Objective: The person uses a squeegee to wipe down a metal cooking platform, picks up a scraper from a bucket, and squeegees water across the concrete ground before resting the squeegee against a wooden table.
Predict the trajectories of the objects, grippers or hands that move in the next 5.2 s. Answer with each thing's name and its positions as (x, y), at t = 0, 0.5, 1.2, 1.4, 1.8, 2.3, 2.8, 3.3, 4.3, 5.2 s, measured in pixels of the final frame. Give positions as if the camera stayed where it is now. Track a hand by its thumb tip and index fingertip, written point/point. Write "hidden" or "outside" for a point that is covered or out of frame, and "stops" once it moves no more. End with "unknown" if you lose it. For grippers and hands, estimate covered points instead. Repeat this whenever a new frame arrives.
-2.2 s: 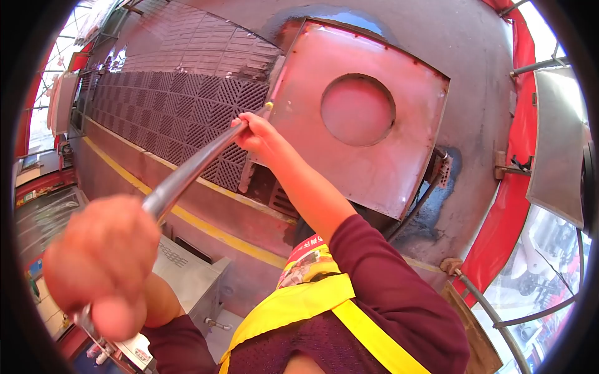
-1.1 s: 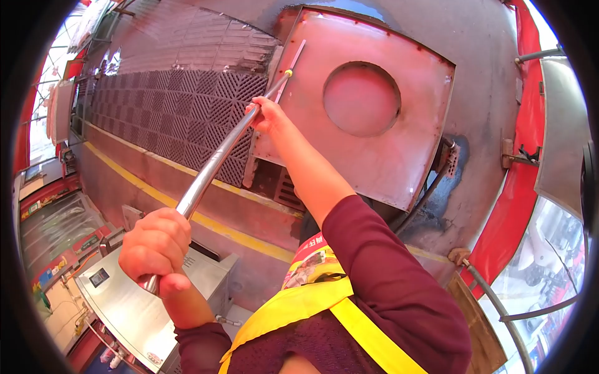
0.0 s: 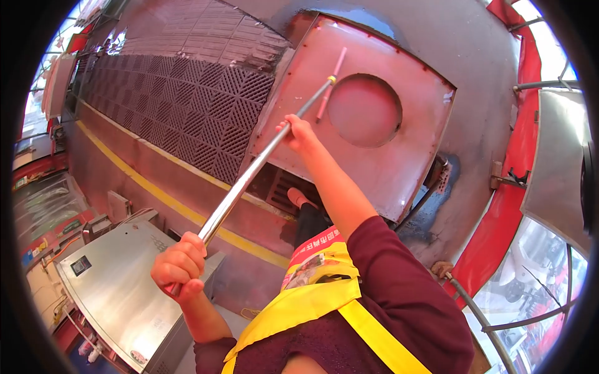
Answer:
long-handled metal squeegee: (262, 158) (323, 156) (367, 93) (371, 97) (357, 142) (388, 124) (386, 126) (360, 161) (368, 175) (324, 152)
left hand: (206, 287)/(190, 282) (276, 268)/(271, 246) (351, 173)/(353, 176) (360, 172)/(360, 179) (307, 256)/(310, 250) (359, 193)/(359, 191) (346, 203)/(346, 198) (276, 277)/(274, 271) (343, 317)/(296, 298) (401, 370)/outside
right hand: (287, 115)/(284, 119) (327, 120)/(333, 126) (354, 103)/(353, 109) (358, 109)/(358, 116) (331, 182)/(332, 183) (370, 131)/(368, 140) (367, 135)/(366, 142) (338, 166)/(339, 166) (379, 141)/(370, 145) (317, 114)/(318, 118)

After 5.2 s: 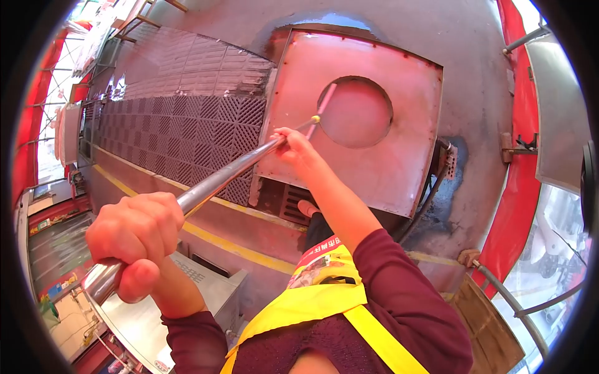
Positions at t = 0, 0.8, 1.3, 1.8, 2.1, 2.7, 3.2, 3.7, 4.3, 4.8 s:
long-handled metal squeegee: (248, 160) (231, 168) (261, 166) (304, 127) (311, 95) (332, 144) (349, 143) (370, 125) (291, 170) (324, 186)
left hand: (157, 272)/(140, 263) (163, 274)/(142, 262) (173, 293)/(177, 269) (273, 238)/(268, 217) (295, 165)/(294, 154) (282, 256)/(284, 243) (305, 237)/(306, 223) (326, 199)/(328, 186) (107, 216)/(111, 212) (190, 241)/(199, 242)
right hand: (276, 128)/(278, 131) (261, 135)/(260, 138) (284, 134)/(285, 134) (297, 134)/(298, 141) (307, 104)/(308, 109) (306, 186)/(313, 185) (327, 171)/(332, 173) (355, 139)/(362, 145) (312, 156)/(310, 161) (361, 159)/(360, 164)

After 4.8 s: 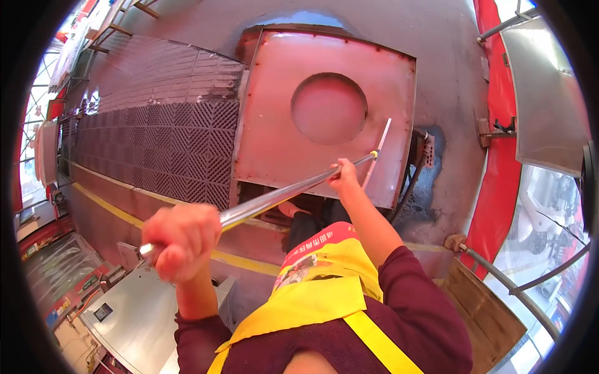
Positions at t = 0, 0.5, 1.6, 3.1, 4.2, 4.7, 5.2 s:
long-handled metal squeegee: (304, 185) (192, 195) (219, 130) (175, 260) (129, 191) (105, 147) (112, 145)
left hand: (174, 258)/(184, 257) outside/(131, 369) (108, 101)/(114, 146) (120, 333)/(116, 312) (76, 214)/(66, 199) (63, 214)/(60, 211) (62, 180)/(61, 177)
right hand: (339, 155)/(338, 160) (210, 157)/(208, 163) (228, 129)/(226, 130) (217, 199)/(215, 204) (139, 174)/(139, 177) (103, 157)/(104, 160) (114, 150)/(115, 152)

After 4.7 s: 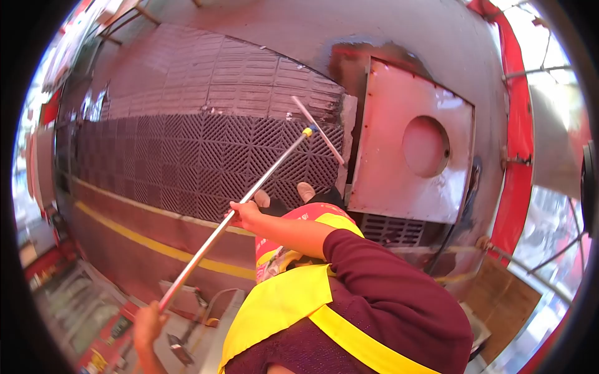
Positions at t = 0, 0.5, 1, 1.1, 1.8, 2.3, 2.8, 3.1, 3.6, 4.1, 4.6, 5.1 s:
long-handled metal squeegee: (255, 189) (243, 181) (251, 201) (253, 199) (237, 196) (224, 193) (203, 161) (185, 111) (179, 30) outside outside outside
left hand: (169, 318)/(157, 313) (140, 253)/(134, 246) (164, 238)/(156, 235) (161, 235)/(151, 232) (149, 229)/(143, 226) (108, 248)/(107, 245) (183, 147)/(185, 125) (226, 60)/(210, 51) (207, 2)/outside (195, 2)/outside outside outside
right hand: (231, 202)/(232, 207) (226, 184)/(225, 187) (258, 189)/(258, 193) (261, 186)/(259, 190) (247, 183)/(246, 187) (243, 178)/(240, 179) (174, 185)/(181, 183) (153, 197)/(162, 190) outside outside outside unknown

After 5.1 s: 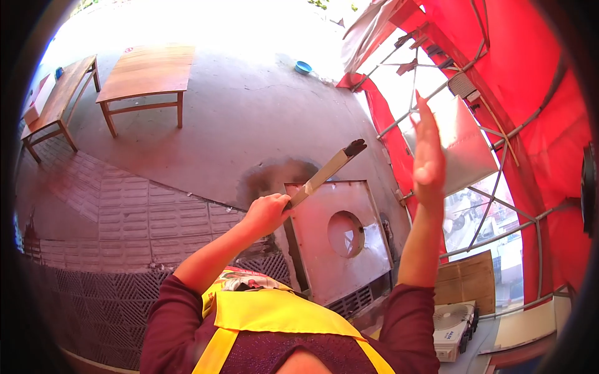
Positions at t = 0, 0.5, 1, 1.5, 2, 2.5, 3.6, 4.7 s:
long-handled metal squeegee: (292, 202) (298, 207) (296, 195) (303, 176) (245, 213) (228, 210) (283, 249) (265, 177)
small white scrap of debris: (308, 188) (308, 188) (308, 188) (331, 160) (340, 148) hidden hidden hidden
left hand: (294, 213)/(286, 205) (296, 217)/(289, 209) (294, 205)/(287, 198) (291, 186)/(287, 182) (276, 188)/(270, 185) (262, 162)/(259, 161) (198, 261)/(205, 245) (251, 187)/(251, 183)
right hand: (386, 180)/(391, 108) (361, 217)/(356, 117) (348, 175)/(366, 144) (315, 161)/(343, 156) (342, 159)/(340, 156) (282, 214)/(286, 200) (320, 233)/(313, 241) (314, 233)/(312, 233)

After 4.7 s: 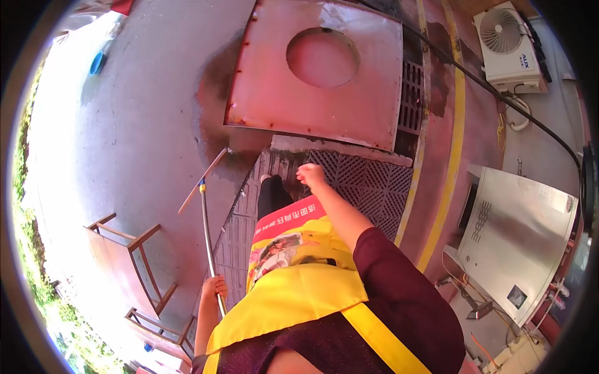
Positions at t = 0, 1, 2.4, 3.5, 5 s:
long-handled metal squeegee: (209, 248) (236, 197) (237, 193) (236, 198) (137, 245)
left hand: (222, 278)/(218, 281) (243, 227)/(245, 226) (246, 224)/(248, 223) (247, 228)/(249, 227) (146, 252)/(147, 254)
right hand: (299, 168)/(298, 169) (346, 130)/(348, 129) (333, 117)/(336, 115) (330, 117)/(331, 118) (192, 120)/(190, 116)

